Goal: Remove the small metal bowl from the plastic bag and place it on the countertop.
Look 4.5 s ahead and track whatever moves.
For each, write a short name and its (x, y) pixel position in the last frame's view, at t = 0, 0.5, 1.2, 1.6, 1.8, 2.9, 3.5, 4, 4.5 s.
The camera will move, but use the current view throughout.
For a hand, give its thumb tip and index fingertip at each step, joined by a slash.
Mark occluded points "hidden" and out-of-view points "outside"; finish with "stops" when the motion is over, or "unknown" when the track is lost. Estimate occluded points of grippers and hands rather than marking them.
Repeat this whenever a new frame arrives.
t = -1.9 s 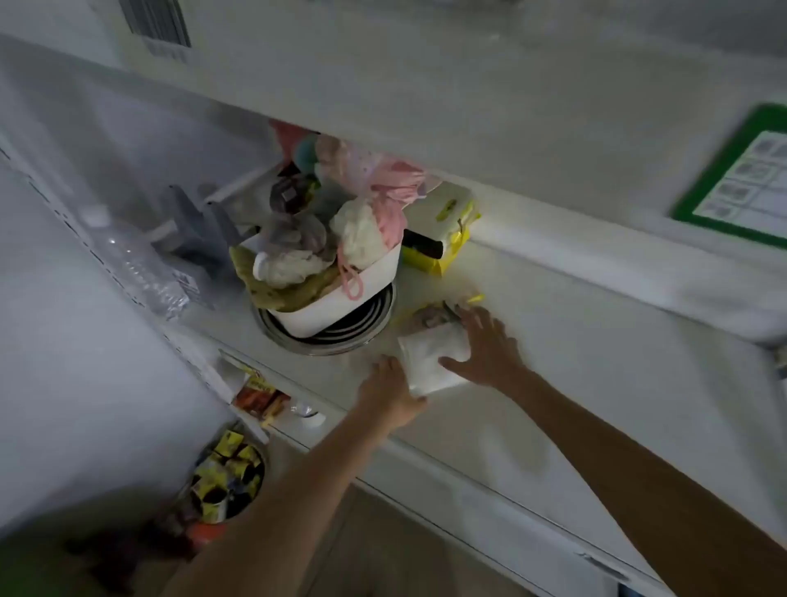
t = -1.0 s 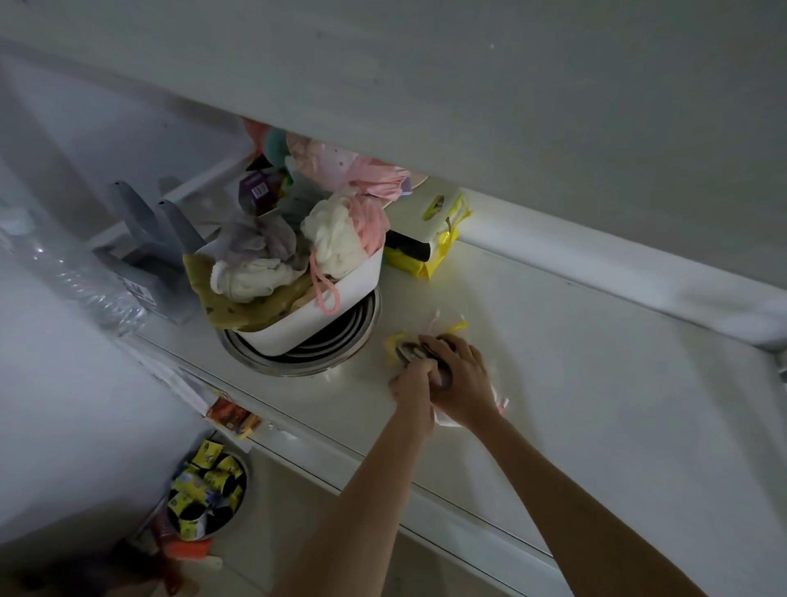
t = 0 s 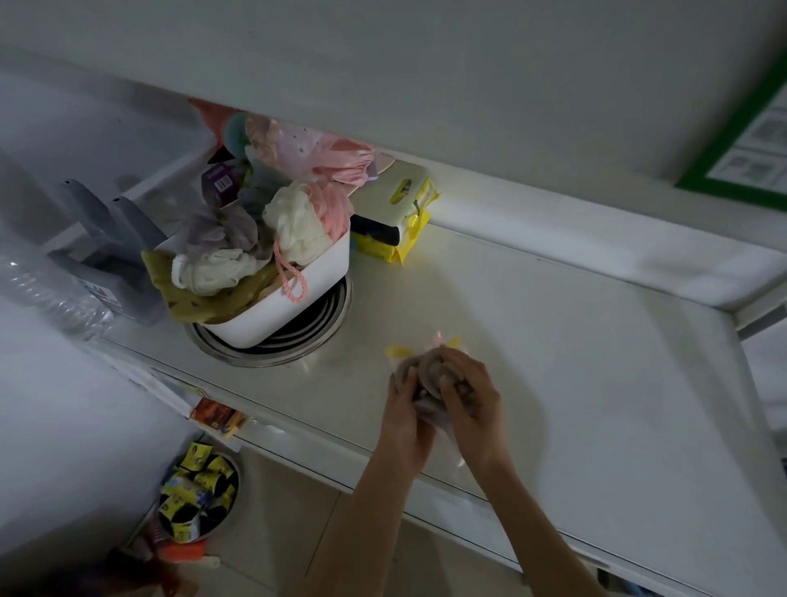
small round metal bowl: (440, 373) (474, 423) (504, 472) (561, 436) (576, 368) (544, 333) stops
small round metal bowl: hidden (435, 389) (459, 410) (462, 417) (445, 420) (500, 444) (536, 412) (567, 390) (542, 389)
small round metal bowl: hidden hidden hidden hidden hidden hidden hidden (517, 432) (452, 425)
mesh bag with yellow trim: (440, 416) (478, 472) (505, 405) (506, 464) (495, 448) (539, 524) (546, 525) (536, 491) (496, 467)
mesh bag with pink trim: hidden hidden hidden hidden hidden hidden hidden (509, 421) (451, 405)
mesh bag with orange trim: hidden hidden hidden (532, 501) (520, 476) (560, 549) hidden hidden (498, 475)
mesh bag with yellow trim: (398, 357) (426, 369) (459, 382) (459, 386) (442, 387) (493, 402) (507, 397) (492, 417) (425, 405)
left hand: (423, 363)/(430, 363) (441, 382)/(451, 375) (489, 406)/(488, 404) (494, 408)/(487, 393) (466, 414)/(474, 400) (529, 449)/(514, 424) (571, 453)/(537, 420) (518, 441)/(533, 438) (485, 417)/(462, 399)
right hand: (442, 378)/(441, 354) (455, 440)/(480, 389) (488, 487)/(504, 426) (538, 451)/(555, 407) (561, 370)/(581, 355) (516, 417)/(515, 414) (571, 398)/(563, 406) (605, 402)/(596, 412) (571, 383)/(569, 397)

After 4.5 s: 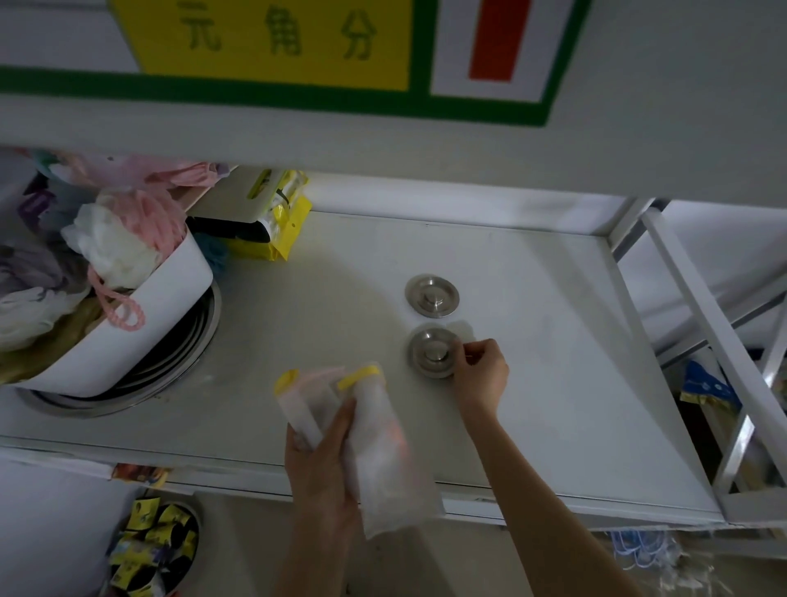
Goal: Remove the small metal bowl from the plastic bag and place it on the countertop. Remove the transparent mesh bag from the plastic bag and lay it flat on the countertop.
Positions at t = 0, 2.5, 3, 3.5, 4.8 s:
small round metal bowl: (330, 416) (432, 418) hidden hidden (449, 423)
mesh bag with yellow trim: (381, 446) hidden (454, 385) (529, 333) (534, 322)
mesh bag with pink trim: (326, 396) hidden (394, 352) (405, 350) (502, 349)
mesh bag with orange trim: (384, 453) hidden (463, 450) (453, 419) (532, 454)
mesh bag with yellow trim: (296, 404) hidden (367, 369) (365, 354) (449, 346)
right hand: (462, 339)/(464, 353) (452, 416)/(468, 421) (470, 380)/(452, 383) (541, 332)/(536, 311) (533, 325)/(506, 361)

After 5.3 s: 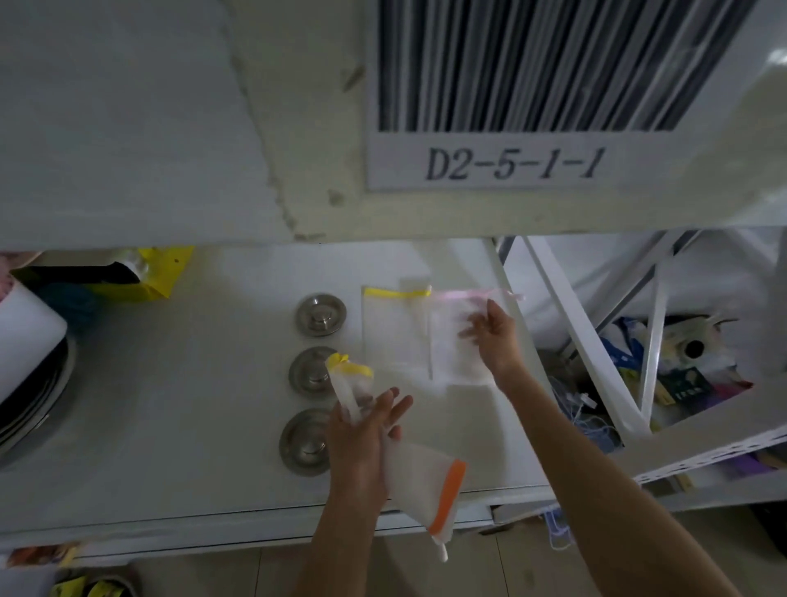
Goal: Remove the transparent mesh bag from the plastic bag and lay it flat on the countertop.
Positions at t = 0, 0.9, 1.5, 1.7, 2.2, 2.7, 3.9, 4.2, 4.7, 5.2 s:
mesh bag with pink trim: (464, 336) (474, 324) stops
mesh bag with orange trim: (423, 485) (431, 497) (427, 470) (403, 470) (417, 470) (394, 435) (400, 422) stops
mesh bag with yellow trim: (350, 386) (355, 399) (330, 393) (300, 407) (233, 452) (221, 470) (479, 451) (490, 393) (488, 416) (485, 414)
left hand: (395, 398)/(372, 396) (401, 404)/(382, 399) (363, 394)/(364, 390) (331, 403)/(324, 389) (245, 434)/(234, 422) (232, 448)/(224, 430) (464, 436)/(472, 446) (475, 470)/(488, 439) (536, 489)/(507, 427) (534, 501)/(506, 458)
right hand: (478, 320)/(469, 312) (449, 369)/(446, 336) (467, 370)/(435, 369) (409, 467)/(405, 463) (416, 395)/(415, 416) (392, 405)/(393, 377) (485, 417)/(494, 406) (491, 410)/(472, 409) (485, 394)/(482, 413) (488, 412)/(490, 386)

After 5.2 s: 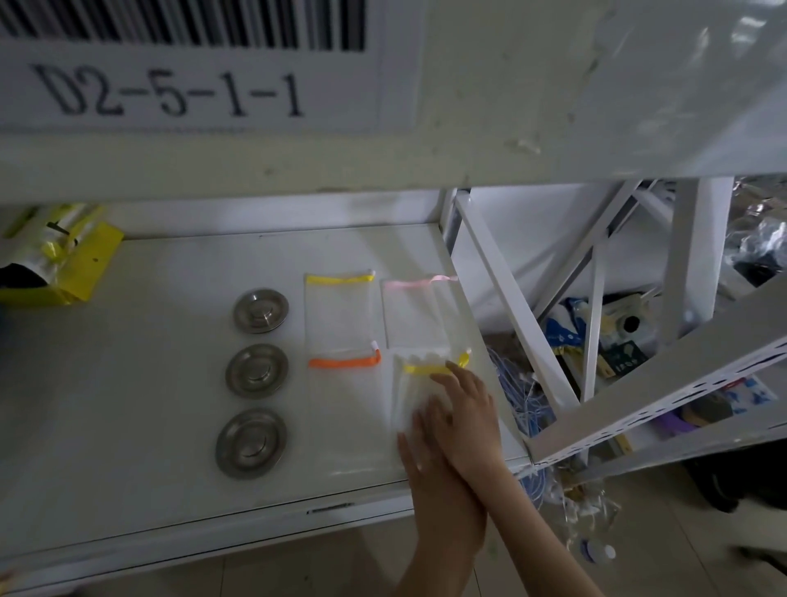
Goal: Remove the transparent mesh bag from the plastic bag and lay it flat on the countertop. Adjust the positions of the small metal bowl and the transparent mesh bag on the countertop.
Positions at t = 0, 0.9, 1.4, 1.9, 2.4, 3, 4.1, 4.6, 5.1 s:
left hand: (478, 480)/(453, 441) (496, 483)/(458, 438) (506, 494)/(459, 443) (425, 467)/(396, 426) (408, 482)/(368, 443) (412, 489)/(368, 442) (279, 453)/(229, 425) (279, 449)/(227, 422) (234, 448)/(198, 422)
right hand: (432, 398)/(434, 372) (418, 366)/(435, 328) (391, 360)/(401, 325) (413, 410)/(414, 373) (353, 369)/(366, 344) (359, 377)/(375, 347) (238, 395)/(270, 341) (237, 396)/(272, 340) (253, 398)/(271, 356)

